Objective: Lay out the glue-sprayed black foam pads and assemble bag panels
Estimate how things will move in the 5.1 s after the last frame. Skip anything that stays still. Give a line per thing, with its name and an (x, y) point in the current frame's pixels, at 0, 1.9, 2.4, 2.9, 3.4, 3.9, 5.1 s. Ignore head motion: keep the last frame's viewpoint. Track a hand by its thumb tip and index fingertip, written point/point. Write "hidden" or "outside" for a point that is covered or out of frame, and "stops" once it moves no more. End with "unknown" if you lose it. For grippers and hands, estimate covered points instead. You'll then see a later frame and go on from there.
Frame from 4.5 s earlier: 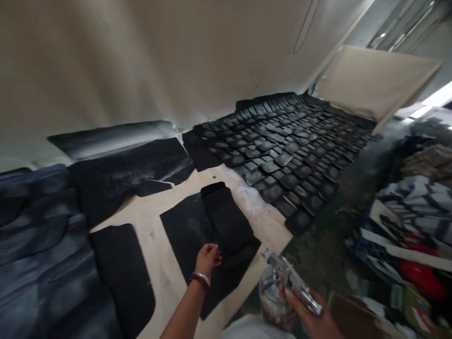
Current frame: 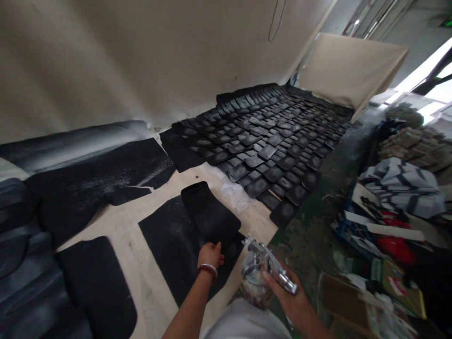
metal spray gun with cup: (261, 266) hidden hidden (240, 289) (263, 273) (260, 270) hidden
black foam pad: (211, 215) outside outside stops
black foam pad: hidden (211, 216) (211, 216) (211, 216) (210, 213) (210, 215) (55, 289)
left hand: (221, 243)/(220, 251) outside outside (151, 273)/(151, 273) (218, 244)/(216, 251) (217, 245)/(217, 250) (38, 337)/outside

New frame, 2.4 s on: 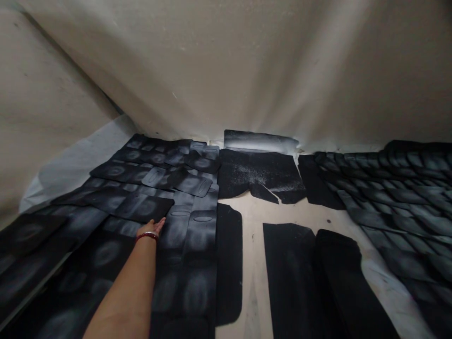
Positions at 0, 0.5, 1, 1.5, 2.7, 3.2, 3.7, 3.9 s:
black foam pad: (343, 275) (343, 275) (344, 271) (342, 273) (213, 217) (181, 206) stops
black foam pad: hidden hidden hidden hidden (357, 289) (357, 289) (357, 289) (362, 280)
left hand: (151, 220)/(152, 215) (300, 290)/(296, 288) outside outside (224, 251)/(213, 242) (188, 223)/(190, 219) (324, 306)/(320, 306) (373, 334)/(366, 338)

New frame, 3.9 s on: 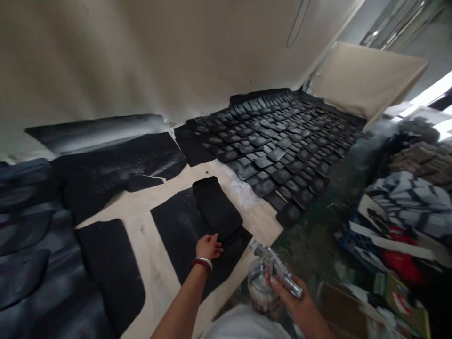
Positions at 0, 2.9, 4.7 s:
metal spray gun with cup: (270, 273) (258, 282) (268, 267)
black foam pad: (217, 207) outside outside
left hand: (217, 236)/(216, 241) (130, 294)/(130, 296) (211, 230)/(209, 230)
right hand: (273, 279)/(270, 273) (268, 291)/(267, 286) (279, 278)/(273, 271)

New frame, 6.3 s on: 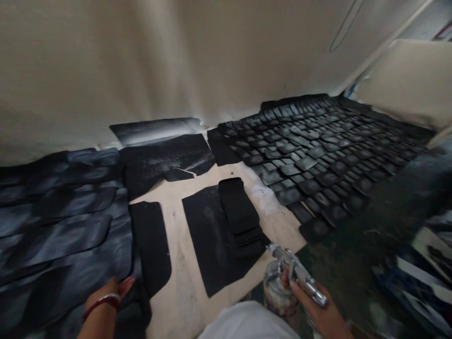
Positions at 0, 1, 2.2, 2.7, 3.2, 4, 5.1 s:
metal spray gun with cup: (288, 278) (284, 262) hidden hidden (291, 283) (298, 263) hidden
black foam pad: (239, 205) (239, 202) (160, 262) hidden hidden hidden outside
left hand: (125, 270)/(133, 265) (236, 223)/(233, 226) (157, 306)/(146, 301) unknown
right hand: (296, 289)/(292, 285) (290, 268)/(287, 261) unknown

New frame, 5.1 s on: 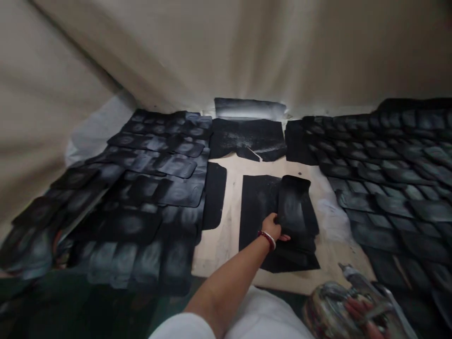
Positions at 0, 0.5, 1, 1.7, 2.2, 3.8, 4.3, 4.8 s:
metal spray gun with cup: hidden hidden hidden (377, 298) (366, 290) hidden hidden hidden
black foam pad: (297, 207) (170, 234) (169, 229) hidden hidden hidden hidden hidden
black foam pad: hidden (300, 203) (300, 203) (300, 203) (301, 198) (218, 126) (207, 113) (225, 120)
left hand: (283, 224)/(276, 215) (184, 251)/(175, 249) (213, 248)/(214, 252) (297, 217)/(294, 219) (296, 217)/(294, 220) (210, 136)/(208, 132) (209, 124)/(206, 124) (276, 187)/(272, 189)

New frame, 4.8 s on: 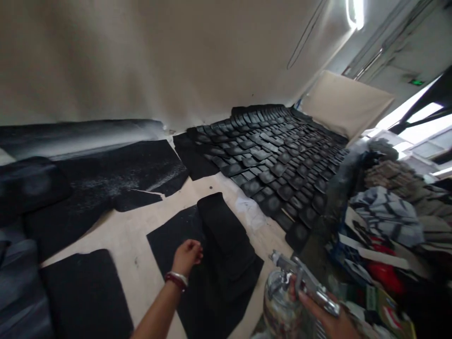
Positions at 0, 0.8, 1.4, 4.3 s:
black foam pad: (222, 223) (224, 224) (226, 225) (29, 224)
left hand: (199, 239)/(195, 243) (233, 254)/(231, 255) (233, 260)/(232, 265) (158, 259)/(157, 262)

